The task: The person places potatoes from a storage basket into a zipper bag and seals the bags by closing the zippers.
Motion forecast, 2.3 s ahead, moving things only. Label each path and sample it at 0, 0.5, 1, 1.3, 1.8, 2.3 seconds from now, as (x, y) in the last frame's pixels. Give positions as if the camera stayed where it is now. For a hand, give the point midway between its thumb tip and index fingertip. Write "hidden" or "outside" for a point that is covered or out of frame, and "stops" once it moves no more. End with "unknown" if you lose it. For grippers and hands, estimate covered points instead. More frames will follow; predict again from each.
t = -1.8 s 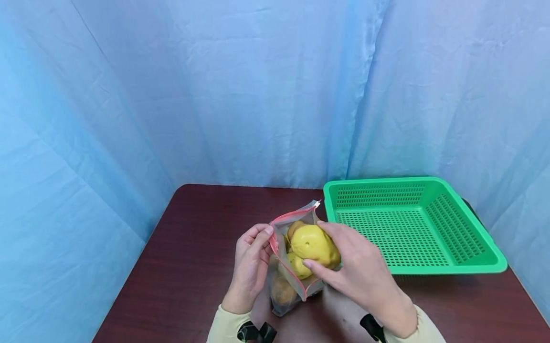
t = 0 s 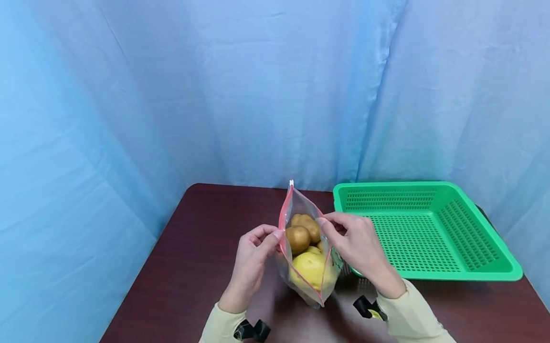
yellow potato: (310, 272) (314, 271) (318, 271) (320, 274) (316, 269) (314, 261)
left hand: (285, 232) (277, 197) (300, 186) (299, 193) (278, 191) (270, 188)
right hand: (322, 221) (327, 225) (328, 227) (331, 232) (346, 261) (344, 287)

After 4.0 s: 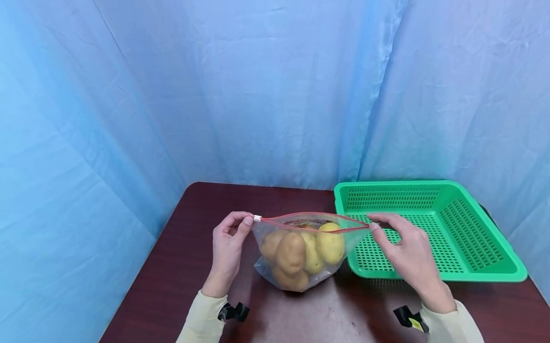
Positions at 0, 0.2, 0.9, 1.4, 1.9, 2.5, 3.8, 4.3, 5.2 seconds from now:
right hand: (371, 221) (362, 220) (300, 224) (275, 226) (267, 224) (266, 223) (282, 225) (288, 226) (289, 225)

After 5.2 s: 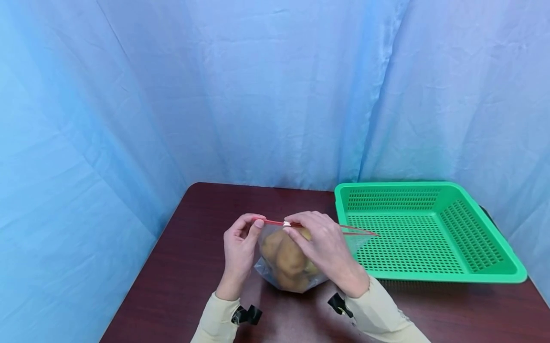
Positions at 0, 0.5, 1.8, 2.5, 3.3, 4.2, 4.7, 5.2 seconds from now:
right hand: (290, 225) (293, 228) (306, 231) (315, 234) (327, 236) (334, 236) (338, 236) (343, 238)

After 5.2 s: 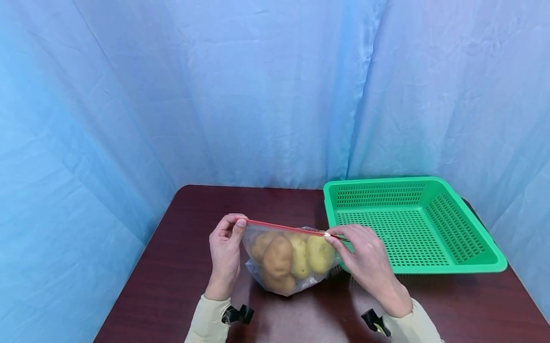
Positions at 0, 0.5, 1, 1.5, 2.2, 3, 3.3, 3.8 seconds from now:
yellow potato: (321, 253) (321, 253) (321, 253) (321, 253) (321, 253) (311, 247) (307, 242) (303, 246)
clear red-zippered bag of potatoes: (291, 256) (291, 256) (290, 256) (290, 256) (290, 256) (284, 255) (282, 253) (276, 267)
left hand: (250, 218) (250, 218) (248, 218) (247, 218) (245, 218) (256, 230) (265, 236) (262, 234)
right hand: (330, 235) (336, 236) (340, 236) (347, 235) (359, 236) (329, 239) (322, 228) (318, 228)

